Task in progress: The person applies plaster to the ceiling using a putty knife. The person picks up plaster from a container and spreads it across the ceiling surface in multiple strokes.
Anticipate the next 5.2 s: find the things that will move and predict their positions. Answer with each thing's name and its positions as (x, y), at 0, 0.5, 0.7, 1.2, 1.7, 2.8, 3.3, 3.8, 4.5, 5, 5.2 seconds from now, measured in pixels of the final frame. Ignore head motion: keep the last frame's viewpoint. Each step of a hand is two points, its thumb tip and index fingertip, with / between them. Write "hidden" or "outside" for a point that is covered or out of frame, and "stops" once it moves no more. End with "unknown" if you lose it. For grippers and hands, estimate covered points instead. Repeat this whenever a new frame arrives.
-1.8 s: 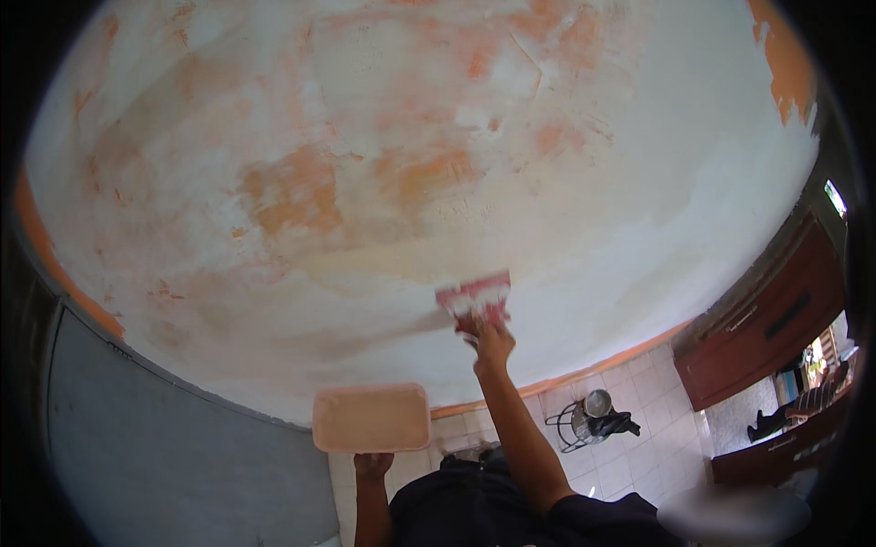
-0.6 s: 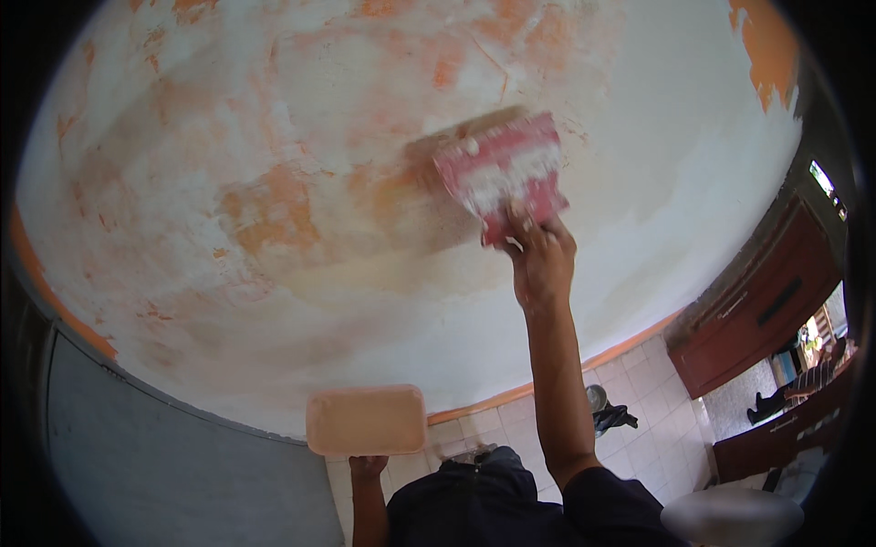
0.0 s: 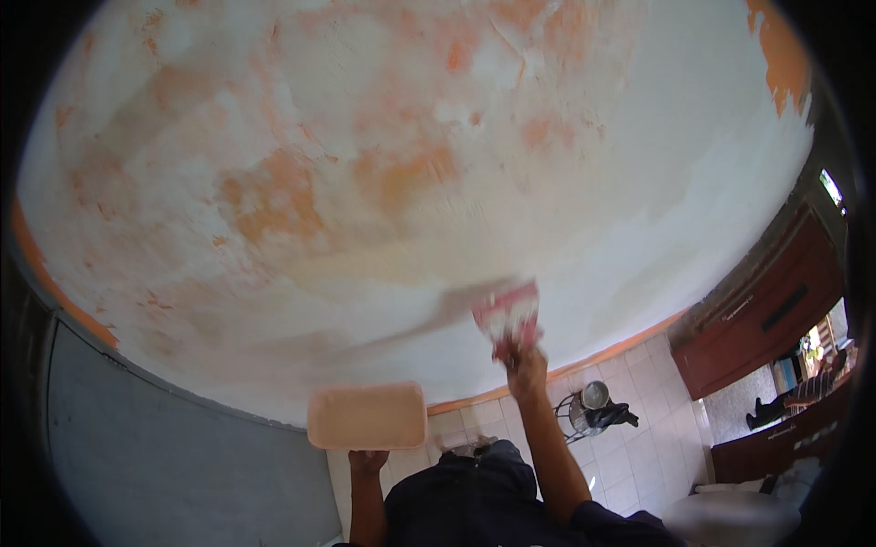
red putty knife: (508, 317) (487, 343) (477, 344) (464, 333) (488, 220) (590, 311) (543, 358) (512, 384) (502, 397) (506, 388) (516, 380)
pink plastic plaster container: (367, 417) (380, 413) (366, 418) (376, 413) (375, 416) (431, 413) (469, 403) (484, 402) (485, 406) (473, 412) (475, 404)
left hand: (387, 434)/(377, 420) (398, 429)/(388, 417) (388, 435)/(377, 423) (395, 430)/(384, 414) (398, 434)/(382, 417) (412, 409)/(419, 384) (434, 407)/(456, 383) (433, 411)/(468, 382) (431, 412)/(464, 383) (420, 416)/(455, 387) (422, 409)/(460, 379)
right hand: (520, 335)/(512, 330) (490, 354)/(488, 356) (488, 361)/(484, 361) (464, 347)/(465, 345) (499, 249)/(494, 247) (614, 325)/(606, 328) (589, 355)/(583, 339) (544, 387)/(540, 371) (535, 400)/(532, 388) (539, 399)/(538, 381) (540, 388)/(541, 374)

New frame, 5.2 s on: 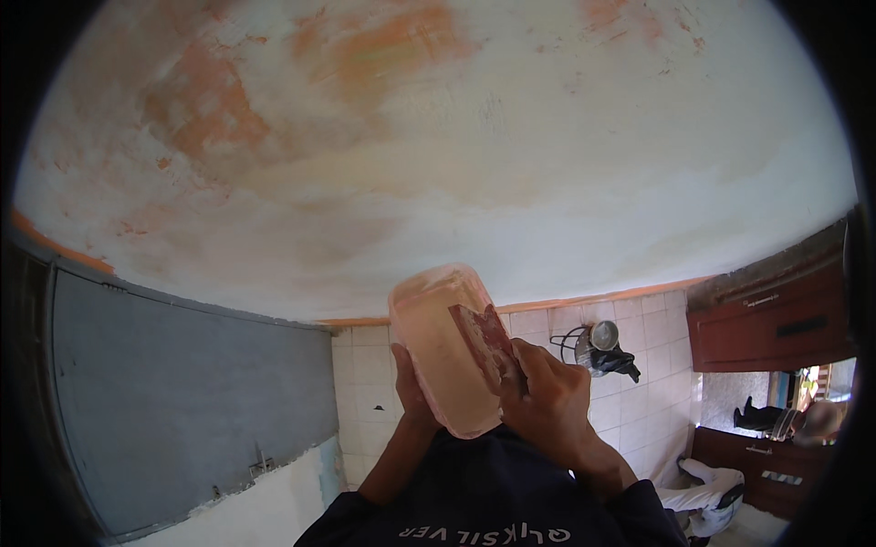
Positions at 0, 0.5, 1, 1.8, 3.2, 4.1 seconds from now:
red putty knife: (486, 347) (482, 348) (460, 362) (474, 361) (452, 378) (429, 385)
pink plastic plaster container: (448, 351) (433, 361) (438, 367) (431, 367) (440, 370) (426, 381)
left hand: (389, 349)/(437, 319) (375, 358)/(414, 327) (375, 362)/(418, 337) (368, 363)/(409, 330) (374, 369)/(417, 339) (368, 382)/(396, 358)
right hand: (512, 363)/(517, 349) (513, 366)/(516, 353) (491, 376)/(494, 356) (507, 378)/(514, 357) (490, 372)/(481, 367) (465, 401)/(470, 384)

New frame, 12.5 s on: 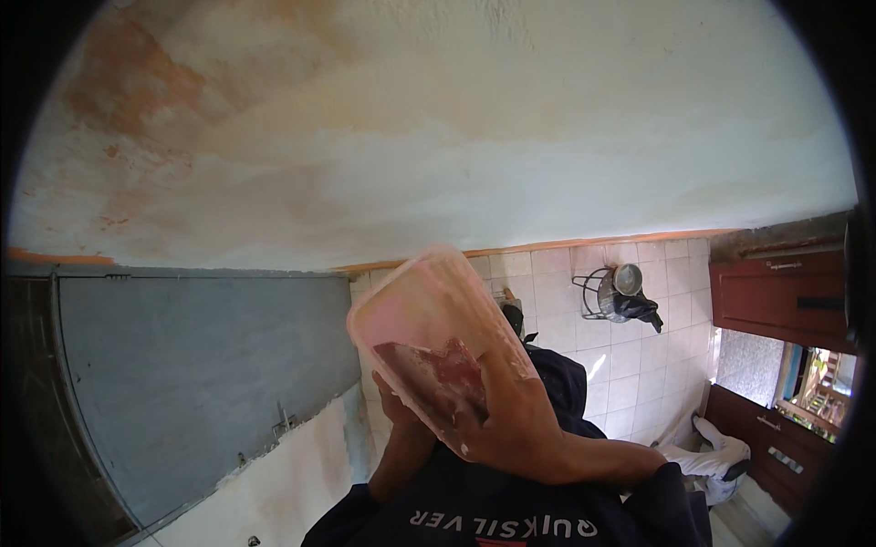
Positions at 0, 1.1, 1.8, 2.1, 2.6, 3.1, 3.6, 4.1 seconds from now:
red putty knife: (434, 379) (509, 347) (452, 370) (446, 372) (445, 371) (462, 379) (513, 352) (555, 313)
pink plastic plaster container: (439, 347) (465, 360) hidden hidden hidden hidden (451, 343) (449, 317)
left hand: (372, 369)/(406, 327) (387, 370)/(446, 325) unknown
right hand: (461, 407)/(474, 364) (526, 356)/(535, 324) (480, 402)/(497, 360) (472, 401)/(487, 357) (469, 396)/(485, 356) (495, 400)/(498, 355) (538, 354)/(534, 322) (569, 339)/(558, 315)

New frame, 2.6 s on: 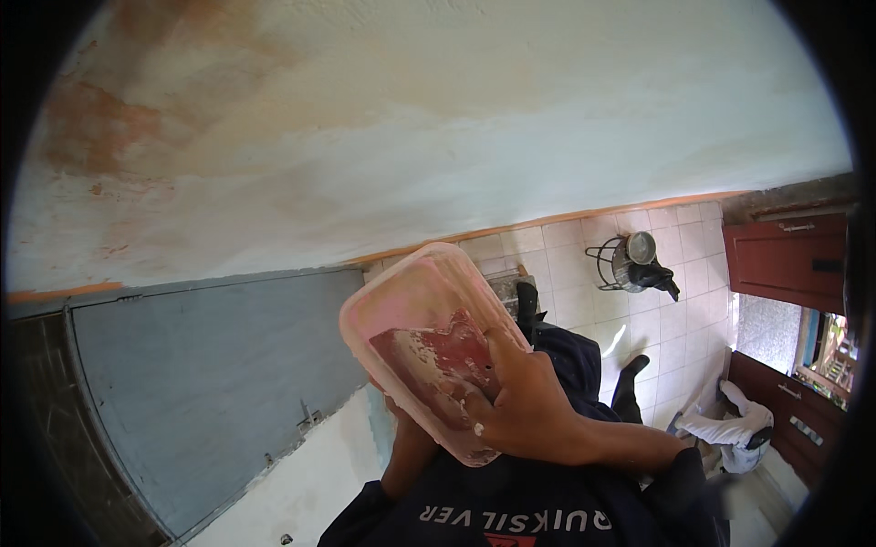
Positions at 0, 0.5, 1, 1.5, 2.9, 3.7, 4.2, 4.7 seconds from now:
red putty knife: (438, 365) (455, 373) (506, 343) (550, 297) (595, 120) (564, 113) (548, 130) (543, 139)
pink plastic plaster container: hidden hidden (450, 334) (447, 306) (421, 269) (394, 277) (375, 276) (371, 258)
right hand: (464, 390)/(478, 347) (489, 393)/(492, 346) (531, 344)/(527, 309) (567, 325)/(555, 299) (624, 113)/(606, 104) (577, 112)/(575, 101) (562, 129)/(556, 124) (561, 141)/(554, 137)

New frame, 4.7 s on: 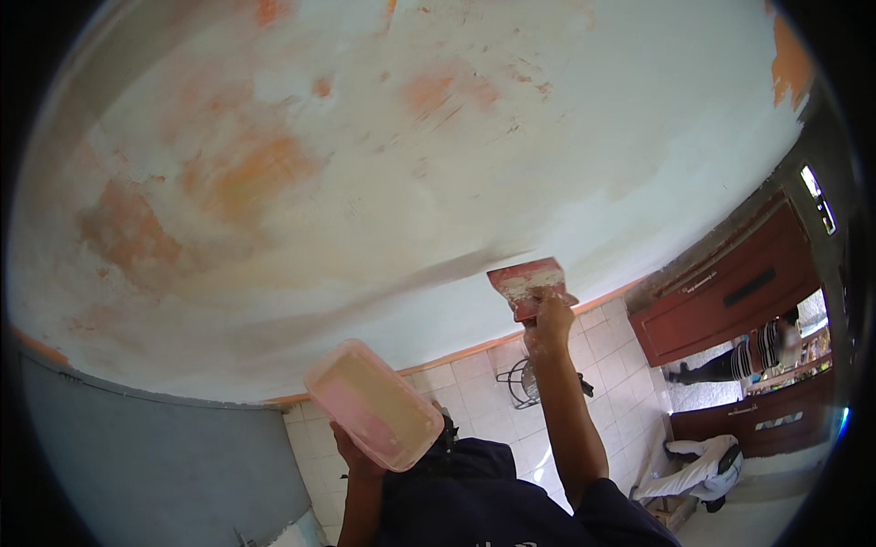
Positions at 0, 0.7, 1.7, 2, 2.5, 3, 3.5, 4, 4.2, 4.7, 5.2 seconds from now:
red putty knife: (530, 284) (541, 277) (539, 270) (533, 222) (535, 217) (518, 218) (531, 225) (539, 221) (542, 274) (509, 294) (477, 362)
right hand: (546, 285)/(538, 282) (553, 273)/(547, 265) (560, 265)/(544, 263) (552, 212)/(538, 208) (553, 214)/(544, 213) (531, 214)/(524, 211) (539, 223)/(534, 216) (559, 216)/(543, 218) (552, 272)/(549, 260) (519, 285)/(518, 276) (495, 382)/(493, 354)

